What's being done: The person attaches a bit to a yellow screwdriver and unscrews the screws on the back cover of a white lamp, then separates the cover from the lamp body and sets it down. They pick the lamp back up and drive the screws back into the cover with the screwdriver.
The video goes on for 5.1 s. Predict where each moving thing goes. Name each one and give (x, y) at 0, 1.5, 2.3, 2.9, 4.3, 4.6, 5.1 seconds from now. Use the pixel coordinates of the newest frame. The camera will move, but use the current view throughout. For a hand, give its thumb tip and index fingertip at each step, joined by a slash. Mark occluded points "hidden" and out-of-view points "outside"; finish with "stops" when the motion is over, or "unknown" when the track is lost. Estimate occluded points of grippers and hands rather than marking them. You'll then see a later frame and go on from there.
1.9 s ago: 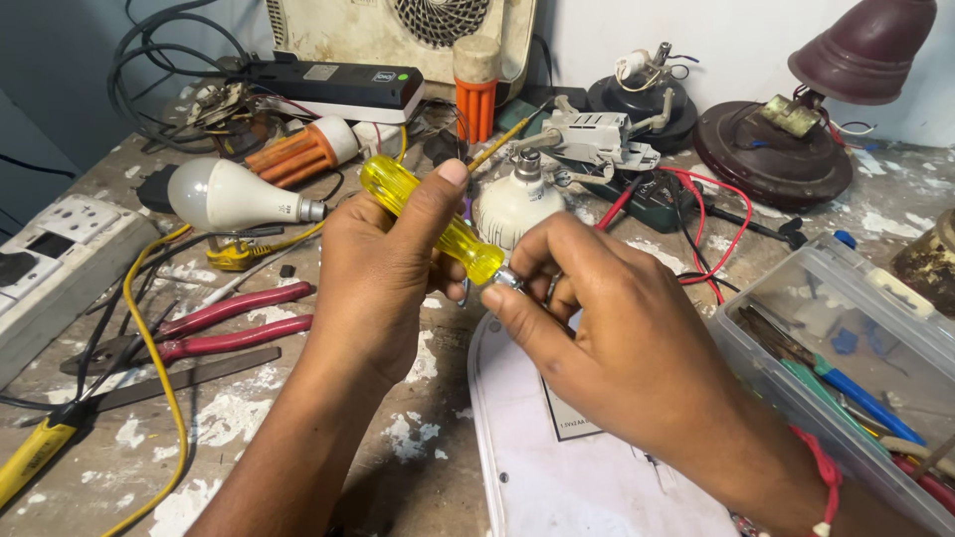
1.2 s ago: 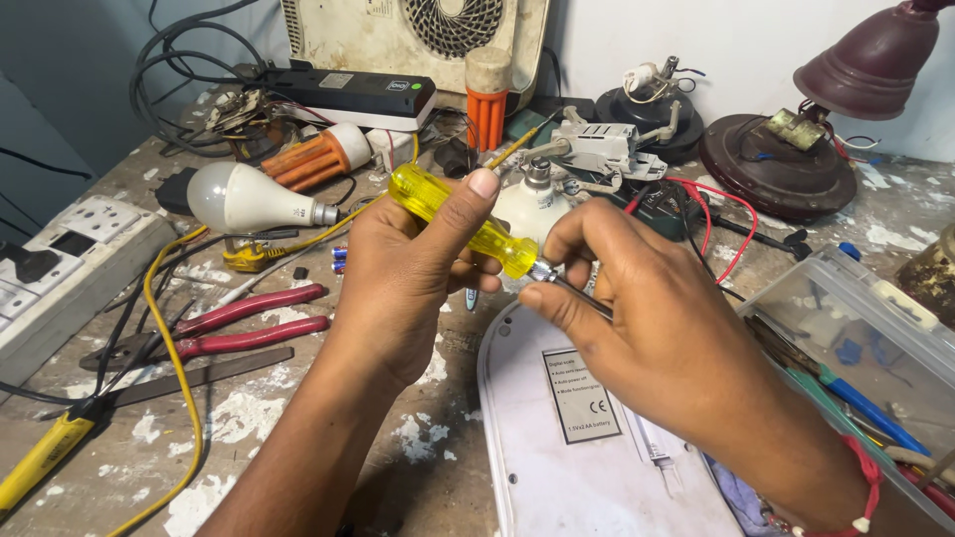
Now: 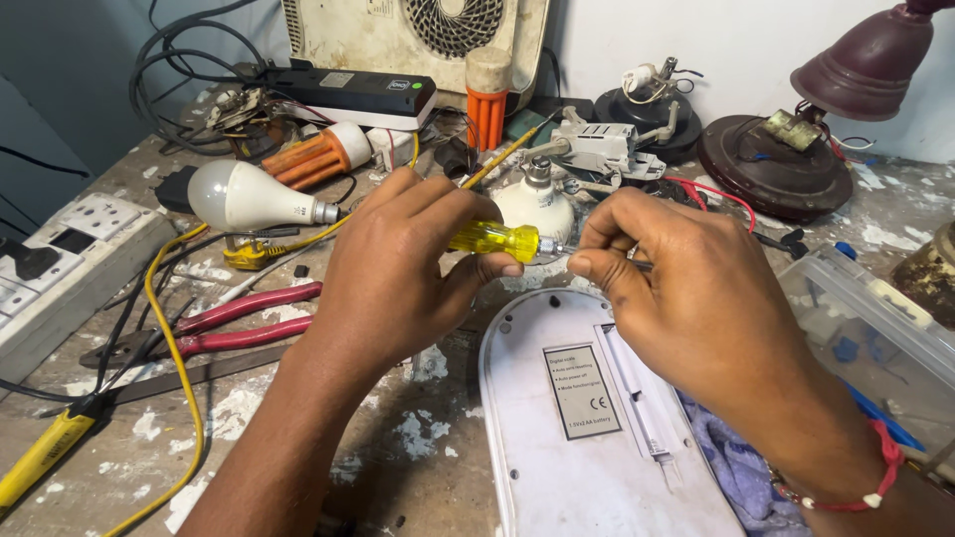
yellow screwdriver handle: (480, 239) (295, 212) (293, 215) (292, 221) (316, 259) (314, 262) (328, 267)
metal screwdriver bit with dark tip: (612, 258) (493, 264) (421, 242) (401, 223) (415, 257) (443, 259) (448, 264)
left hand: (518, 272)/(485, 223) (301, 247)/(321, 187) (350, 245)/(341, 189) (342, 233)/(355, 201) (377, 282)/(366, 251) (361, 283)/(358, 256) (381, 286)/(368, 255)
right hand: (575, 261)/(593, 247) (480, 268)/(487, 267) (417, 271)/(428, 252) (403, 246)/(403, 237) (417, 272)/(410, 236) (436, 268)/(447, 241) (433, 272)/(450, 253)

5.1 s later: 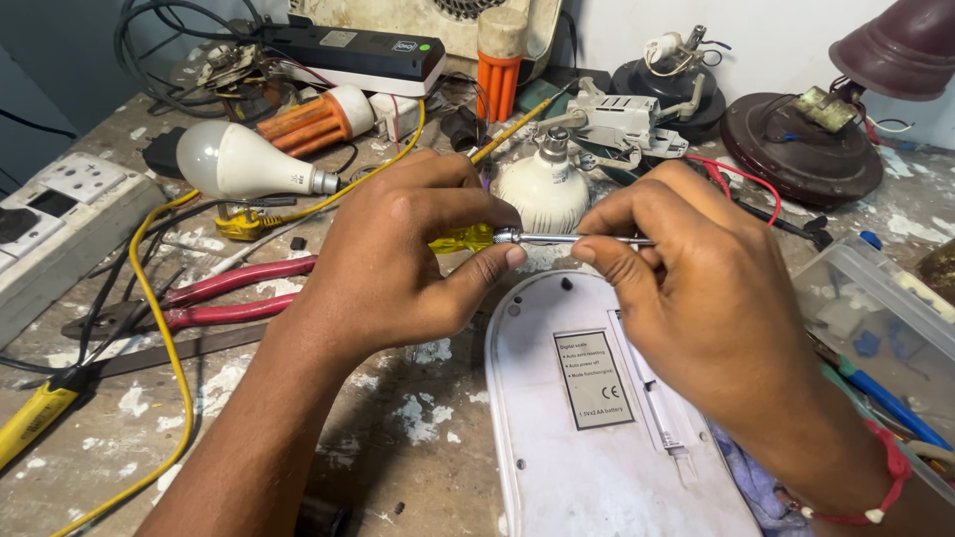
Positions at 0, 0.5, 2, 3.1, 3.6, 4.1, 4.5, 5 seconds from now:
yellow screwdriver handle: (455, 239) (433, 226) (490, 244) (473, 210) (479, 209) (483, 210) (480, 206) (520, 195)
metal screwdriver bit with dark tip: (594, 239) (613, 212) (592, 222) (638, 205) (628, 212) (620, 218) (613, 223) hidden
left hand: (512, 260)/(495, 227) (492, 233)/(479, 207) (498, 197)/(503, 196) (486, 201)/(493, 155) (494, 202)/(498, 155) (497, 200)/(503, 156) (495, 197)/(498, 152) (483, 175)/(492, 138)
right hand: (578, 247)/(595, 227) (625, 214)/(628, 211) (574, 221)/(584, 196) (635, 200)/(634, 182) (664, 195)/(648, 178) (624, 231)/(621, 227) (645, 216)/(626, 196) (519, 231)/(522, 189)

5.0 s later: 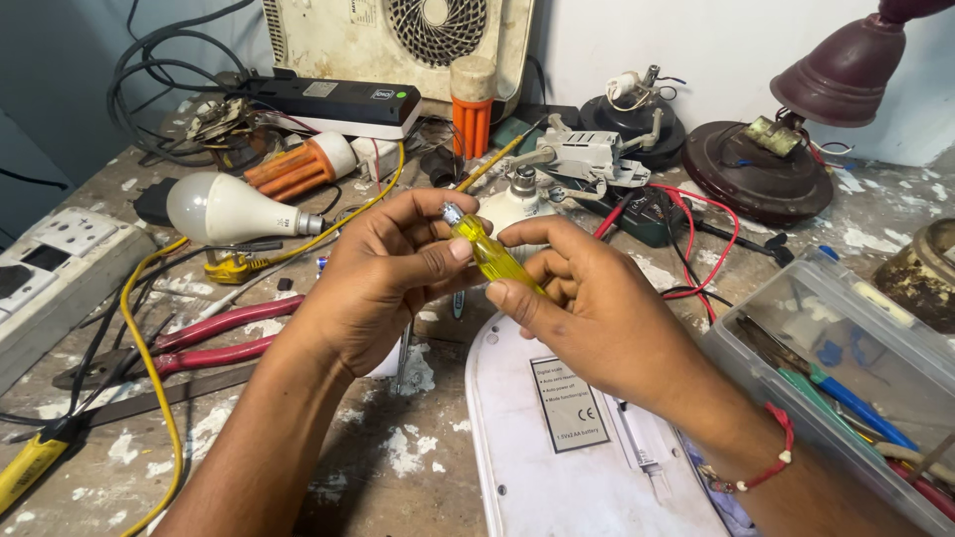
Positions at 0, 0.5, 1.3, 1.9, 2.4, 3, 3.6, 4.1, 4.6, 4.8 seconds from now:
yellow screwdriver handle: (495, 260) (540, 246) (492, 263) (522, 265) (503, 260) (294, 318) (287, 310) (314, 310) (311, 295) (309, 249)
shiny metal screwdriver bit: (403, 354) (403, 354) (403, 354) (403, 354) (403, 354) (403, 354) (403, 354) (396, 331) (409, 315) (399, 286)
left hand: (464, 245)/(470, 211) (460, 223)/(464, 208) (425, 200)/(437, 214) (468, 231)/(462, 232) (322, 185)/(311, 171) (238, 294)/(240, 277) (254, 293)/(262, 277) (331, 295)/(279, 304) (323, 275)/(289, 292) (314, 218)/(294, 240)
right hand: (496, 293)/(498, 253) (526, 265)/(531, 243) (518, 263)/(491, 308) (523, 297)/(527, 248) (496, 289)/(507, 240) (333, 312)/(282, 296) (326, 307)/(290, 288) (368, 330)/(417, 314) (375, 327)/(420, 316) (373, 312)/(409, 306)

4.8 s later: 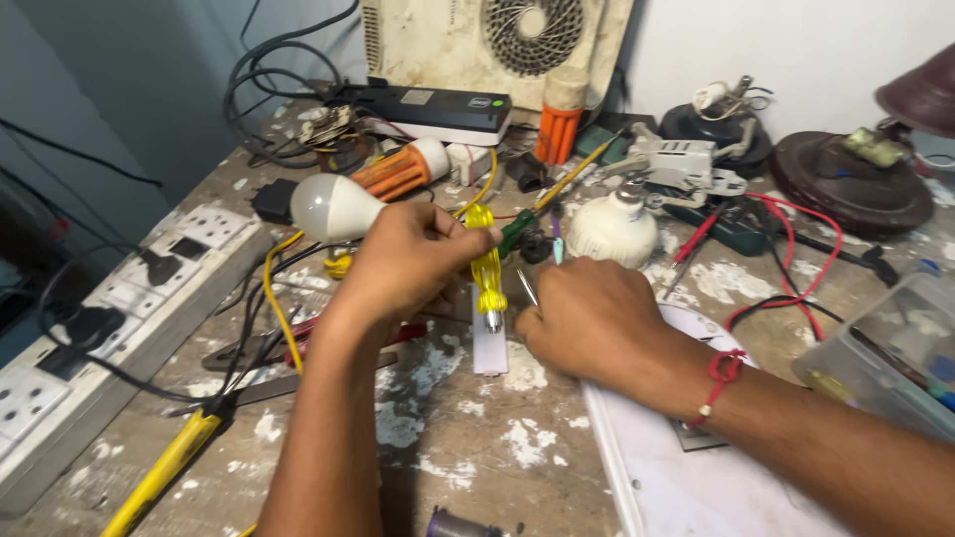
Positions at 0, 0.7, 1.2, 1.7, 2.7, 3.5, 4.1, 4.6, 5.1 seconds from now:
yellow screwdriver handle: (485, 263) (544, 213) (577, 210) (577, 206) (556, 173) (570, 181) (623, 206) (623, 218) (606, 214)
shiny metal screwdriver bit: (531, 295) (682, 260) (762, 241) (740, 256) (699, 252) (694, 256) hidden hidden hidden
left hand: (495, 235)/(467, 253) (523, 170)/(530, 195) (554, 178)/(551, 188) (551, 175)/(542, 185) (582, 170)/(504, 137) (605, 181)/(518, 137) (664, 217)/(577, 146) (671, 218)/(599, 157) (652, 210)/(580, 151)
right hand: (532, 320)/(560, 316) (694, 270)/(708, 248) (772, 253)/(775, 221) (754, 265)/(759, 234) (717, 267)/(733, 238) (694, 262)/(712, 234) (674, 284)/(706, 243) (679, 282)/(691, 267) (670, 284)/(684, 260)

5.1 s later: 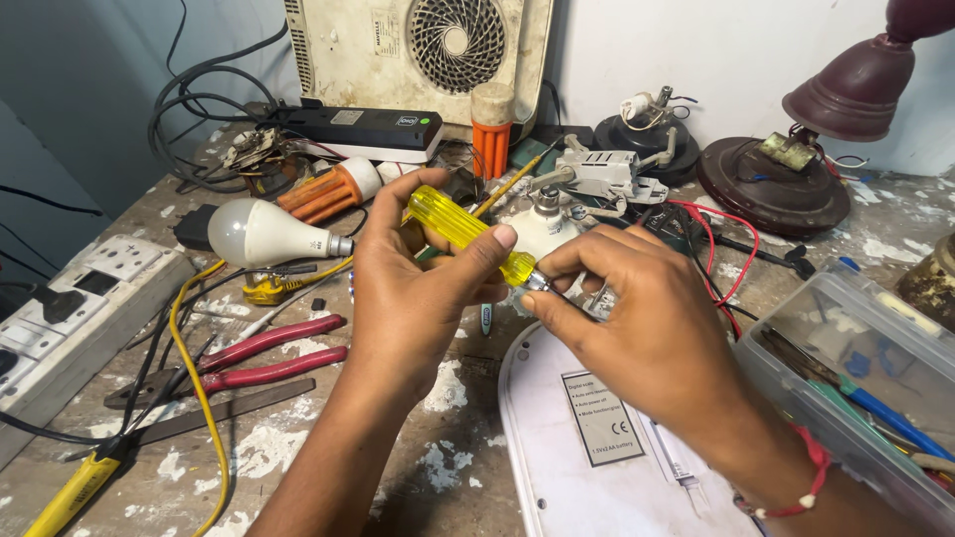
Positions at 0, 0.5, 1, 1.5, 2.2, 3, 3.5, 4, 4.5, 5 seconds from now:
yellow screwdriver handle: (470, 236) (475, 235) (472, 235) (490, 243) (509, 223) (518, 215) (600, 227) (608, 222) (608, 224) (625, 211)
shiny metal screwdriver bit: hidden hidden hidden (609, 366) (588, 361) (562, 377) (532, 330) (504, 286) (506, 287) (498, 250)
left hand: (506, 231)/(447, 174) (510, 236)/(453, 173) (502, 231)/(448, 178) (513, 241)/(472, 185) (519, 235)/(492, 205) (516, 235)/(536, 250) (568, 278)/(570, 260) (543, 286)/(508, 260) (539, 291)/(512, 261) (433, 219)/(412, 196)
right hand: (535, 302)/(553, 277) (536, 295)/(555, 266) (544, 289)/(554, 279) (552, 284)/(544, 317) (547, 269)/(546, 298) (549, 277)/(563, 286) (605, 216)/(587, 245) (617, 206)/(596, 230) (624, 207)/(603, 227) (641, 203)/(618, 215)

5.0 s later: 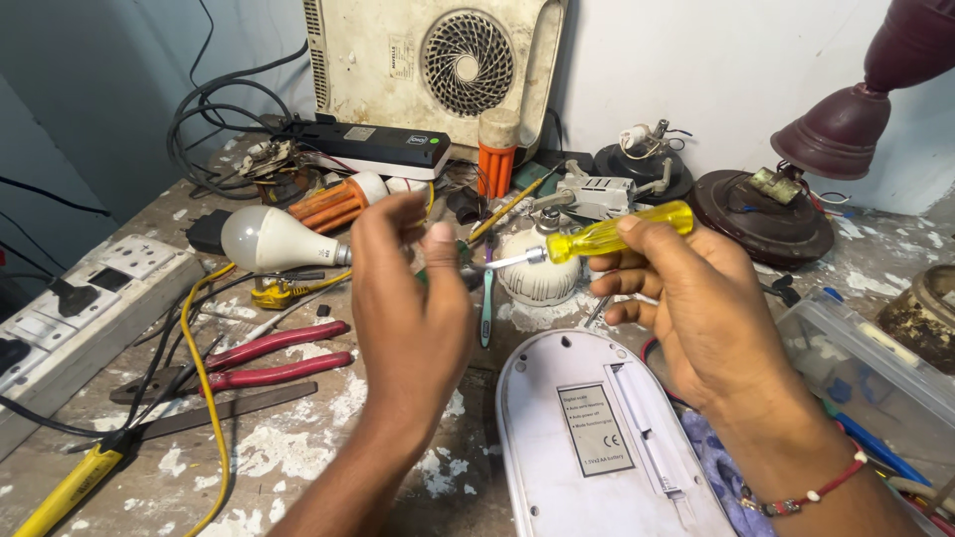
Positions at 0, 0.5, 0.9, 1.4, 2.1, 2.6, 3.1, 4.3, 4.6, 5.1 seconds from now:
yellow screwdriver handle: (619, 233) (547, 274) (529, 286) (541, 322) (530, 299) (530, 293) (593, 256) (798, 394) (825, 392) (850, 386)
shiny metal screwdriver bit: (500, 264) (416, 214) (404, 218) (448, 196) (440, 194) (426, 219) (443, 254) (611, 446) (618, 440) (611, 418)
white oval lamp body with label: (609, 446) (609, 446) (609, 446) (609, 446) (609, 446) (609, 446) (609, 446) (620, 473) (620, 482) (582, 398)
left hand: (441, 232)/(422, 210) (471, 245)/(498, 235) (445, 245)/(471, 241) (484, 245)/(498, 256) (480, 240)/(496, 251) (472, 245)/(495, 265) (470, 251)/(504, 269) (552, 407)/(524, 373) (551, 406)/(524, 364) (505, 323)/(481, 289)
right hand: (634, 226)/(613, 237) (577, 277)/(546, 276) (531, 307)/(536, 300) (540, 298)/(512, 324) (515, 314)/(510, 320) (538, 306)/(518, 339) (578, 269)/(582, 240) (823, 401)/(784, 362) (862, 399)/(811, 361) (859, 398)/(823, 338)

